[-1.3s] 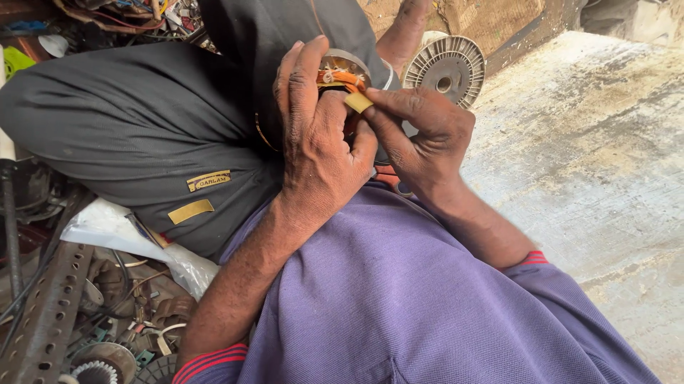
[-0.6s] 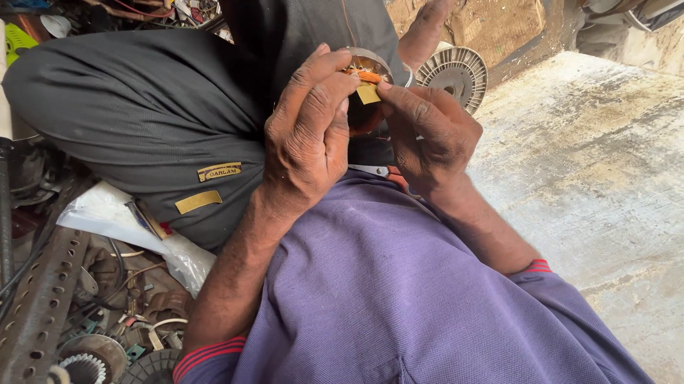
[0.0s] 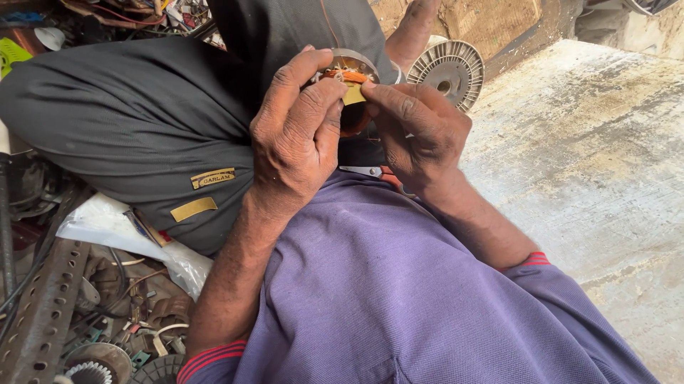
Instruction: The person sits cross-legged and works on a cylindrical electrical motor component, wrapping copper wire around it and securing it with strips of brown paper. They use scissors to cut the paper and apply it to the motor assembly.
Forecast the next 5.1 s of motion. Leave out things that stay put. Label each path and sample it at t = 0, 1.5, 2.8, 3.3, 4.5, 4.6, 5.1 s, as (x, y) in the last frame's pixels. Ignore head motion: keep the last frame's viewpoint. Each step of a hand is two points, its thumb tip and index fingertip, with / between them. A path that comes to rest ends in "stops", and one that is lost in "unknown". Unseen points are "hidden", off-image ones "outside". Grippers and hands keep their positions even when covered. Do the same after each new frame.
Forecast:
copper-wound motor stator: (348, 92) (337, 91) (340, 89) (348, 92) (367, 96) (368, 98) (370, 101)
brown paper strip: (354, 94) (355, 90) (344, 77) (353, 82) (371, 88) (371, 94) (374, 93)
left hand: (344, 97)/(341, 81) (354, 97)/(352, 83) (338, 88)/(329, 70) (351, 99)/(345, 71) (356, 88)/(364, 80) (356, 97)/(362, 92) (374, 107)/(367, 86)
right hand: (370, 106)/(370, 86) (368, 102)/(370, 87) (365, 91)/(370, 71) (365, 96)/(369, 68) (379, 96)/(391, 83) (378, 97)/(390, 89) (371, 101)/(386, 81)

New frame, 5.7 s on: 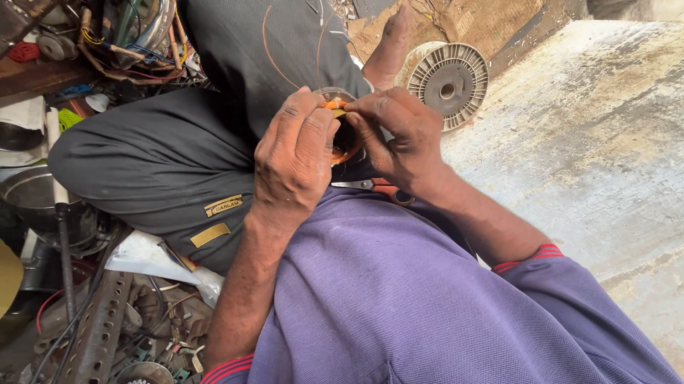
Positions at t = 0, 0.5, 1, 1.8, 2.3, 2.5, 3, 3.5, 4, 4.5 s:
copper-wound motor stator: (339, 126) (334, 122) (331, 124) (329, 122) (343, 144) (341, 136) (347, 149) (329, 121) (329, 117) (330, 127)
brown paper strip: (338, 113) (329, 116) (327, 116) (321, 115) (329, 121) (331, 123) (337, 126) (334, 123) (332, 119) (329, 115)
left hand: (340, 116)/(329, 105) (329, 127)/(315, 114) (320, 124)/(310, 128) (318, 124)/(305, 127) (328, 136)/(322, 129) (327, 127)/(321, 125) (331, 141)/(324, 137) (340, 151)/(320, 135) (338, 143)/(324, 134) (325, 126)/(311, 117)
right hand: (351, 115)/(352, 105) (347, 121)/(347, 105) (354, 116)/(341, 104) (358, 120)/(335, 102) (355, 136)/(341, 124) (343, 126)/(340, 114) (347, 137)/(343, 117) (347, 153)/(345, 129) (343, 149)/(340, 125) (342, 127)/(350, 114)

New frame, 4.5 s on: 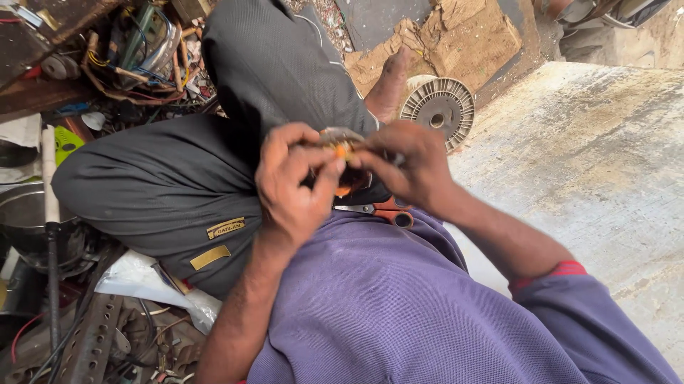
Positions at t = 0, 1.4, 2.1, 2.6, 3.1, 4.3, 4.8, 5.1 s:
brown paper strip: (343, 150) (331, 144) (331, 138) (327, 138) hidden (336, 144) (329, 138) (328, 142)
left hand: (340, 160)/(328, 153) (326, 159)/(318, 157) (320, 170)/(317, 165) (317, 162)/(312, 157) (325, 162)/(315, 160) (320, 175)/(312, 172) (316, 159)/(310, 158) (314, 155)/(309, 152)
right hand: (354, 162)/(362, 150) (344, 140)/(349, 132) (344, 139)/(351, 133) (340, 138)/(350, 130) (332, 149)/(322, 134) (361, 150)/(365, 139) (353, 133)/(348, 129) (348, 142)/(347, 132)

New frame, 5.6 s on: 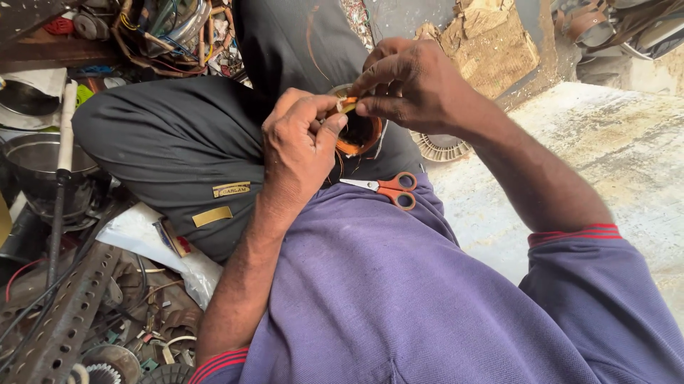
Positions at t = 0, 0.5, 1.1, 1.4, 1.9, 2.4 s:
copper-wound motor stator: (354, 121) (347, 102) (350, 96) (355, 98) (356, 112) (354, 133)
left hand: (342, 116)/(335, 106) (345, 126)/(336, 113) (350, 120)/(348, 97) (348, 115)/(349, 97) (346, 94)/(343, 88) (345, 105)/(343, 103)
right hand: (360, 112)/(353, 91) (359, 129)/(363, 106) (362, 124)/(367, 100) (362, 123)/(365, 100) (360, 94)/(363, 87) (356, 104)/(361, 108)

